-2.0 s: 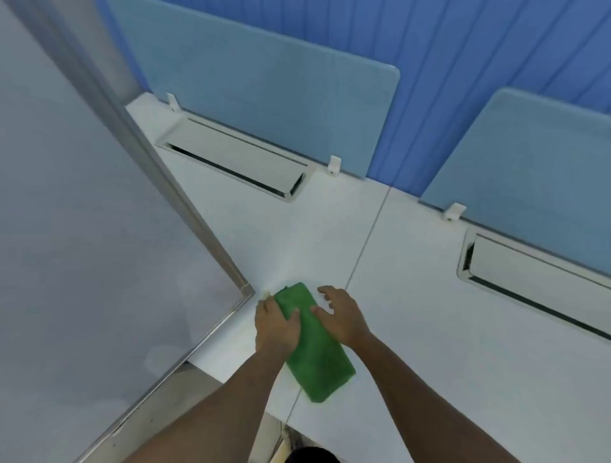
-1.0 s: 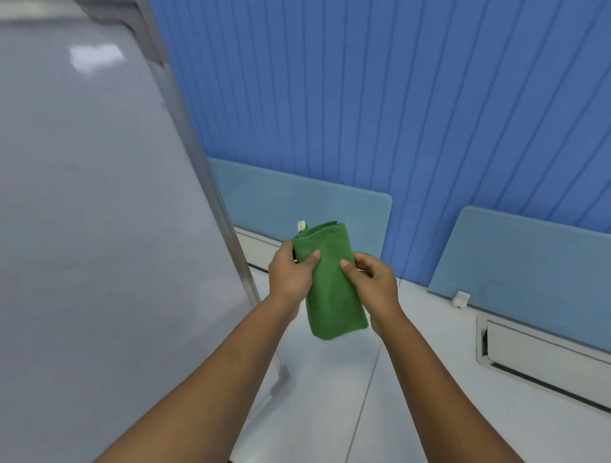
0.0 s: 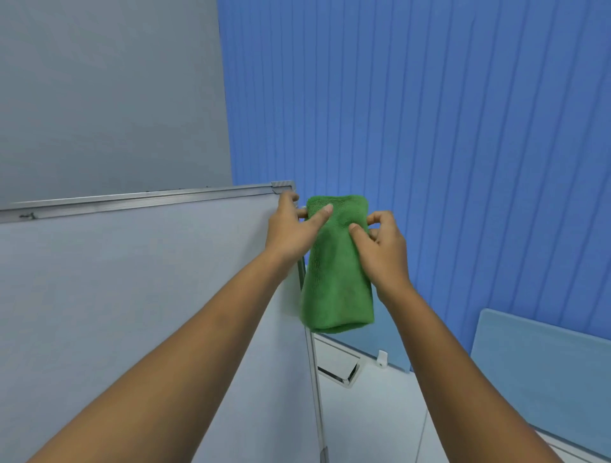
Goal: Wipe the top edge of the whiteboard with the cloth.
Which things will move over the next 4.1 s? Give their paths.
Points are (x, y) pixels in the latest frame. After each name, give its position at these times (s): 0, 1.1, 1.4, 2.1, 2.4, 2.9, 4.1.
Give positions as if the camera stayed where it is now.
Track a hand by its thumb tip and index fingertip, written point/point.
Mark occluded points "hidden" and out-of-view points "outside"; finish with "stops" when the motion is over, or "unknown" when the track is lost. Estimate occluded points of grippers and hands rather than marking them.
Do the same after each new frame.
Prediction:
green cloth: (337, 264) (278, 204) (286, 217) (257, 220) (257, 221) (139, 248) outside
left hand: (333, 205)/(302, 194) (243, 156)/(233, 120) (225, 190)/(212, 158) (176, 259)/(162, 219) (113, 299)/(95, 252) outside outside
right hand: (354, 225)/(363, 224) (280, 149)/(303, 137) (249, 172)/(244, 177) (208, 173)/(214, 197) (217, 174)/(224, 197) (88, 185)/(106, 212) outside

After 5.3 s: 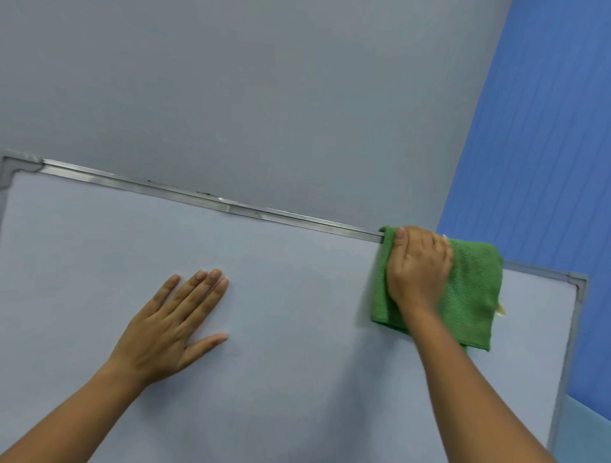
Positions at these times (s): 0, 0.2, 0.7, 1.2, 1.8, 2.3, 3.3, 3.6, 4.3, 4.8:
green cloth: (439, 286) (353, 268) (332, 264) (203, 233) (158, 222) (185, 227) (161, 224) (234, 241) (347, 263) (495, 294)
left hand: (222, 325)/(218, 274) (205, 306)/(183, 256) (160, 301)/(129, 254) (114, 319)/(73, 277) (112, 321)/(72, 278) (111, 323)/(71, 280) (103, 327)/(68, 284) (111, 317)/(76, 276) (254, 287)/(222, 248) (376, 304)/(357, 261)
right hand: (402, 232)/(400, 237) (307, 216)/(313, 223) (280, 216)/(293, 215) (127, 178)/(150, 184) (67, 151)/(93, 170) (103, 152)/(129, 177) (76, 161)/(104, 176) (169, 186)/(187, 195) (316, 221)/(315, 215) (474, 251)/(468, 247)

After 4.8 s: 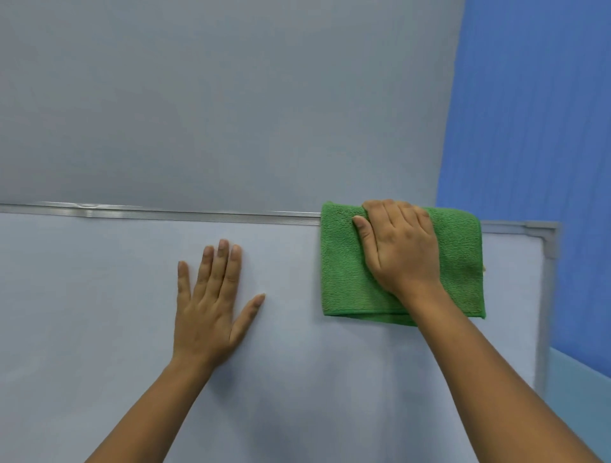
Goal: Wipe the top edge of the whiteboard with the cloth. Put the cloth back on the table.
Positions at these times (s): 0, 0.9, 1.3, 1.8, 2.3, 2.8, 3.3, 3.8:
green cloth: (402, 263) (505, 267) (499, 237) (563, 247) (597, 281) outside outside outside
left hand: (258, 293)/(233, 248) (464, 187)/(411, 222) (515, 150)/(510, 145) (510, 155)/(496, 158) outside/(590, 190) outside outside outside
right hand: (363, 214)/(370, 210) (511, 194)/(498, 201) (546, 193)/(537, 200) (599, 180)/outside outside outside outside outside

